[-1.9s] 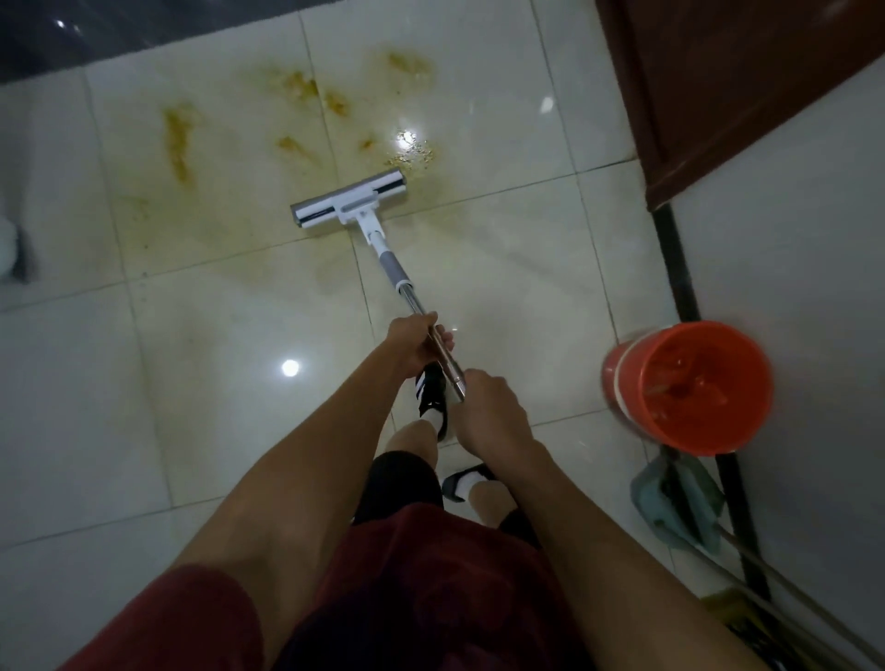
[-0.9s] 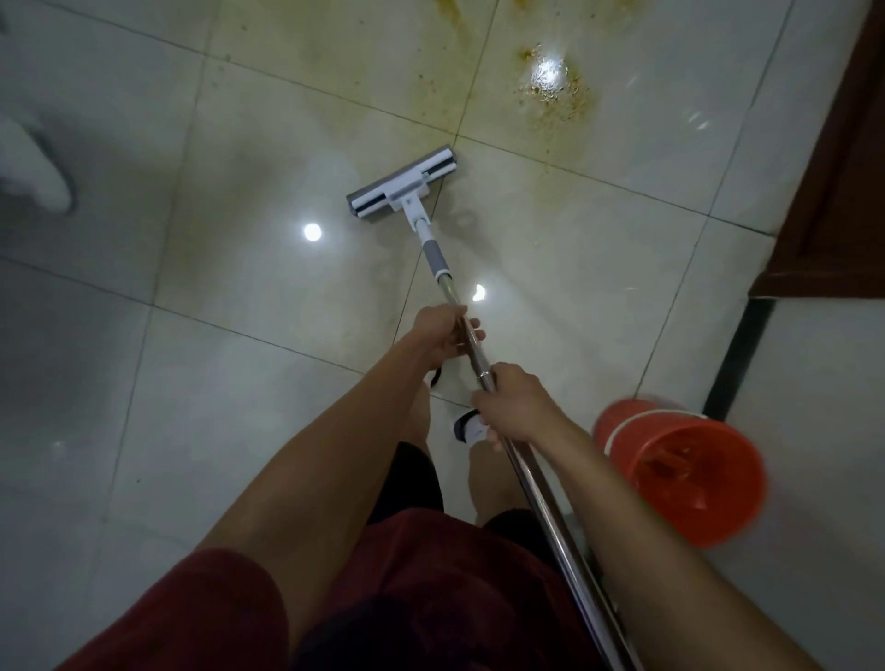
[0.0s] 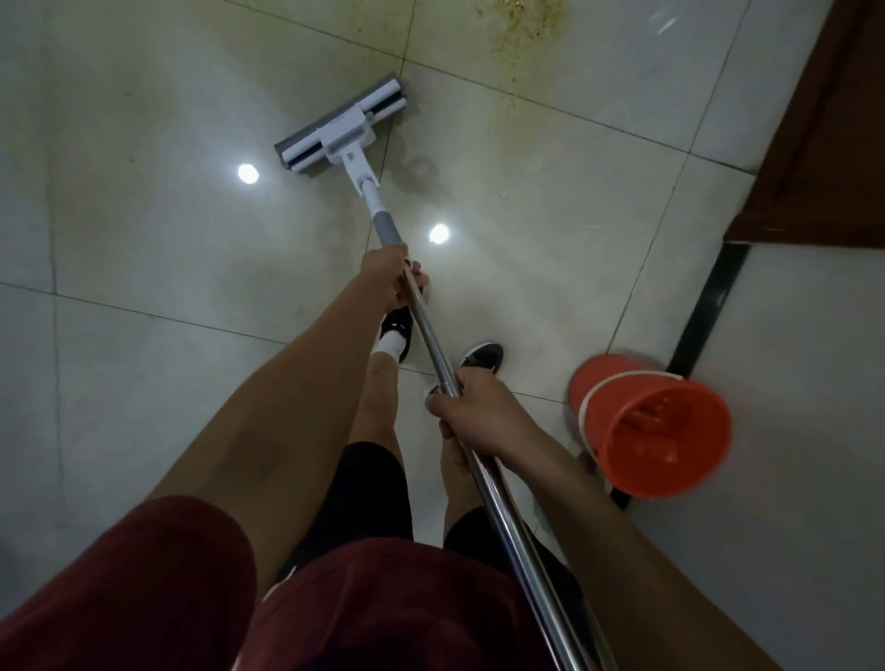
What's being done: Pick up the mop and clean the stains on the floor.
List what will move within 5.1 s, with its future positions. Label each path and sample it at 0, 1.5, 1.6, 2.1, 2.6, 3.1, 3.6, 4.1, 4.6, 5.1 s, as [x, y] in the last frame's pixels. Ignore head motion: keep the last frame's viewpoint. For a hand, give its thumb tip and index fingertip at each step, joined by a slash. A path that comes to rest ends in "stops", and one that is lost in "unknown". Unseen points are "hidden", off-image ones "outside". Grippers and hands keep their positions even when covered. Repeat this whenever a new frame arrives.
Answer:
white sponge mop with metal handle: [391, 238] [444, 379] [436, 382] [422, 404] [429, 410] [443, 410] [442, 405] [447, 424] [458, 432] [459, 430]
left hand: [409, 253]/[411, 262] [463, 386]/[467, 389] [459, 379]/[461, 389] [444, 386]/[446, 403] [450, 397]/[454, 406] [444, 390]/[454, 401] [463, 383]/[461, 398] [469, 408]/[472, 425] [477, 410]/[476, 418] [480, 414]/[473, 422]
right hand: [433, 399]/[438, 401] [487, 507]/[491, 511] [477, 510]/[482, 516] [451, 522]/[460, 544] [461, 527]/[470, 551] [477, 533]/[494, 560] [474, 528]/[477, 535] [473, 525]/[476, 534] [488, 536]/[492, 546] [507, 567]/[510, 547]

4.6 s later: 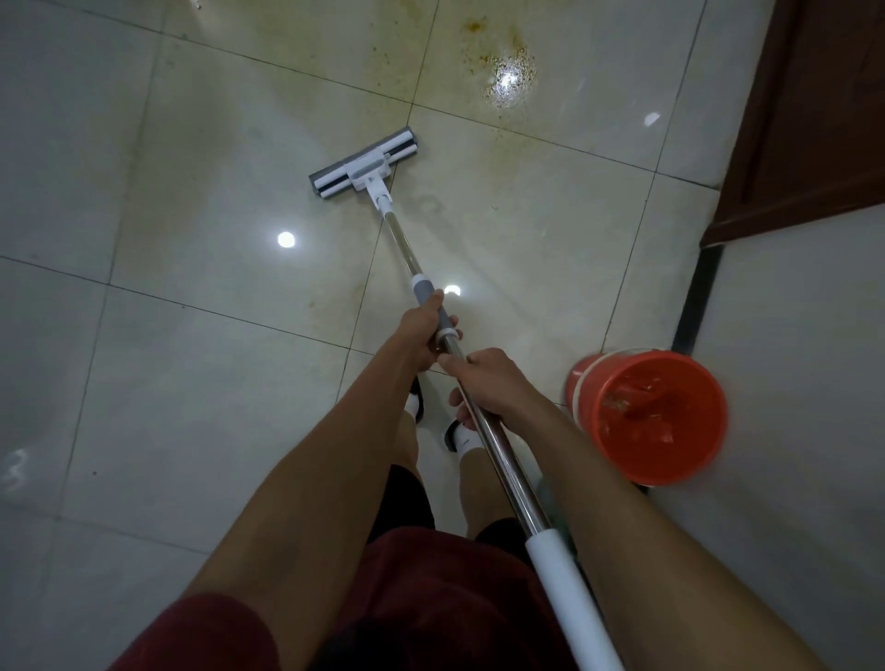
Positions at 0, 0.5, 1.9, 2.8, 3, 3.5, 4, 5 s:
white sponge mop with metal handle: [425, 292] [424, 286] outside outside outside outside outside outside
left hand: [446, 292]/[448, 313] [448, 297]/[444, 309] [251, 10]/[255, 29] outside outside outside outside outside
right hand: [444, 360]/[450, 382] [462, 394]/[467, 385] [266, 53]/[271, 57] outside outside outside/[153, 3] outside outside

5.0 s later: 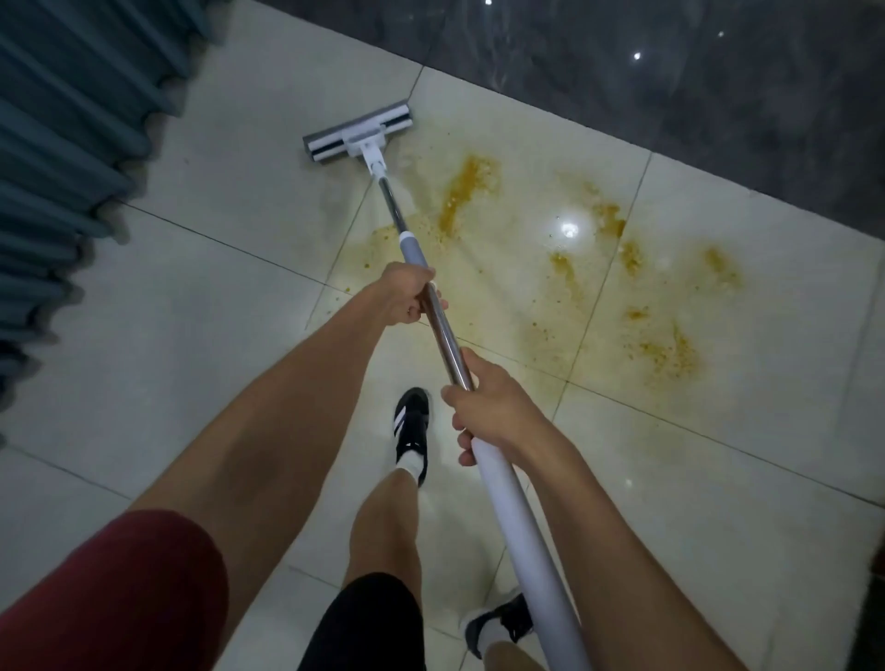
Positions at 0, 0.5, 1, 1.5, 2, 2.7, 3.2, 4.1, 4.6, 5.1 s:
white sponge mop with metal handle: [413, 255] [547, 425] [487, 228] [484, 148] [598, 355] [613, 265] [607, 209] [662, 639] [707, 430] [741, 319]
left hand: [434, 277]/[430, 283] [547, 432]/[541, 437] [494, 252]/[490, 261] [488, 187]/[488, 193] [585, 379]/[578, 380] [597, 295]/[593, 298] [591, 246]/[586, 251] [628, 625]/[617, 623] [665, 437]/[658, 442] [704, 344]/[688, 347]
right hand: [455, 389]/[447, 362] [595, 612]/[584, 570] [504, 350]/[506, 328] [498, 256]/[494, 244] [617, 516]/[609, 488] [617, 392]/[617, 377] [601, 322]/[619, 294] outside [700, 588]/[711, 545] [729, 443]/[743, 413]

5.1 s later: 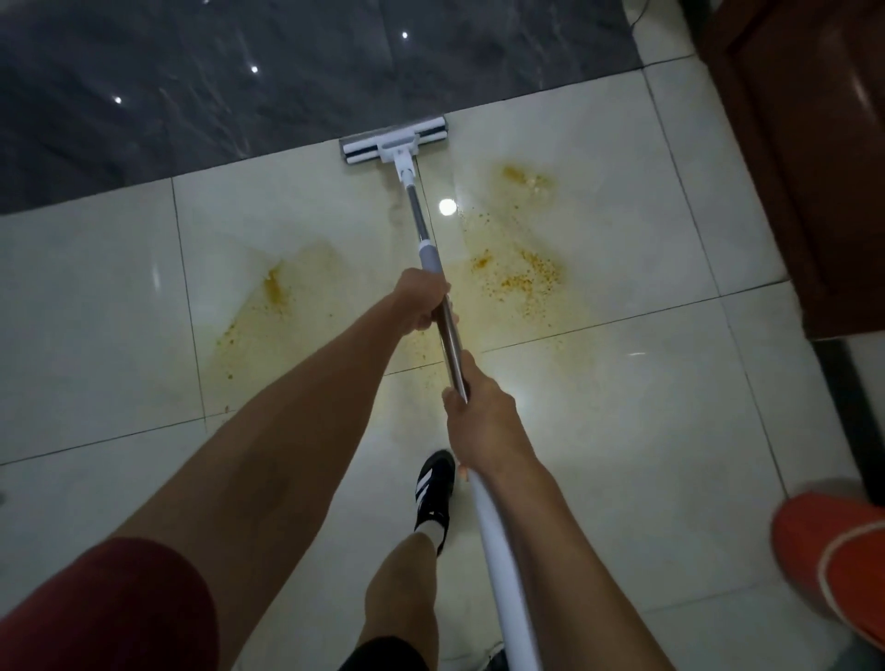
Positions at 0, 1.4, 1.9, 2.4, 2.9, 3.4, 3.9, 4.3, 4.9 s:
white sponge mop with metal handle: [430, 259] [588, 375] [572, 202] [622, 376] [663, 591] [636, 352] [621, 214] [638, 318] [624, 509]
left hand: [445, 289]/[440, 298] [575, 391]/[577, 400] [567, 234]/[561, 244] [605, 391]/[596, 393] [642, 586]/[625, 580] [621, 376]/[610, 377] [618, 257]/[601, 262] [627, 354]/[619, 358] [611, 509]/[609, 513]
right hand: [452, 383]/[465, 342] [613, 534]/[611, 486] [591, 309]/[599, 281] [643, 535]/[637, 491] outside [650, 502]/[662, 456] [632, 335]/[643, 298] [675, 483]/[678, 420] outside/[702, 670]

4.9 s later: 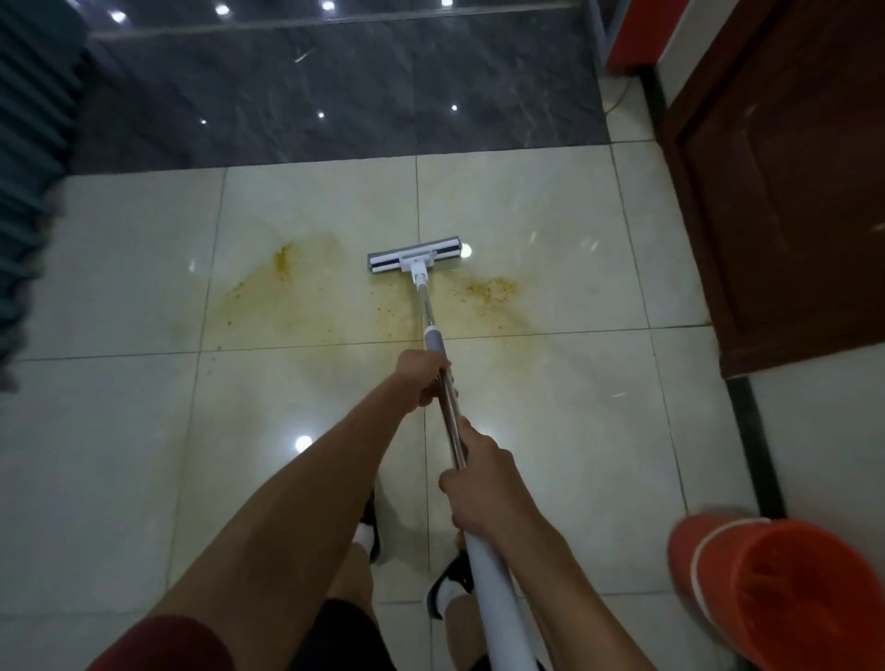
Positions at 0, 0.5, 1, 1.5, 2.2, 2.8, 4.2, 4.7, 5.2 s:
white sponge mop with metal handle: [434, 342] [252, 324] [108, 345] [93, 368] [98, 351] [234, 385] [135, 303] [240, 378] [310, 447]
left hand: [445, 370]/[445, 375] [289, 341]/[295, 347] [177, 355]/[179, 353] [160, 367]/[159, 379] [156, 359]/[164, 365] [272, 394]/[272, 401] [177, 312]/[184, 319] [284, 385]/[286, 394] [351, 446]/[351, 453]
right hand: [453, 473]/[447, 423] [297, 439]/[290, 391] [197, 464]/[201, 407] [156, 441]/[163, 434] [124, 412]/[146, 391] [297, 452]/[306, 430] [179, 350]/[193, 330] [287, 463]/[289, 428] [359, 568]/[344, 530]

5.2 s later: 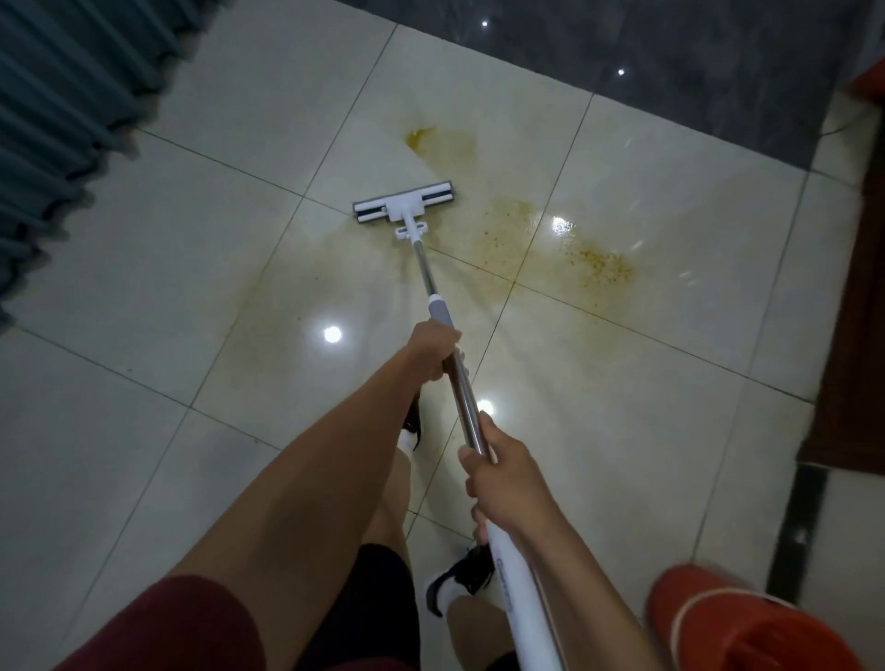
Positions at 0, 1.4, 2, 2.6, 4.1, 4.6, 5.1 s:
white sponge mop with metal handle: [440, 313] [402, 187] [410, 294] [446, 104] [460, 543] [498, 357] [545, 227]
left hand: [460, 335]/[454, 343] [424, 225]/[418, 236] [430, 326]/[421, 331] [458, 143]/[453, 151] [465, 530]/[452, 539] [494, 378]/[483, 384] [539, 258]/[528, 261]
right hand: [468, 441]/[466, 400] [386, 275]/[409, 253] [380, 419]/[395, 383] [434, 174]/[455, 164] outside [436, 478]/[450, 453] [493, 297]/[516, 290]

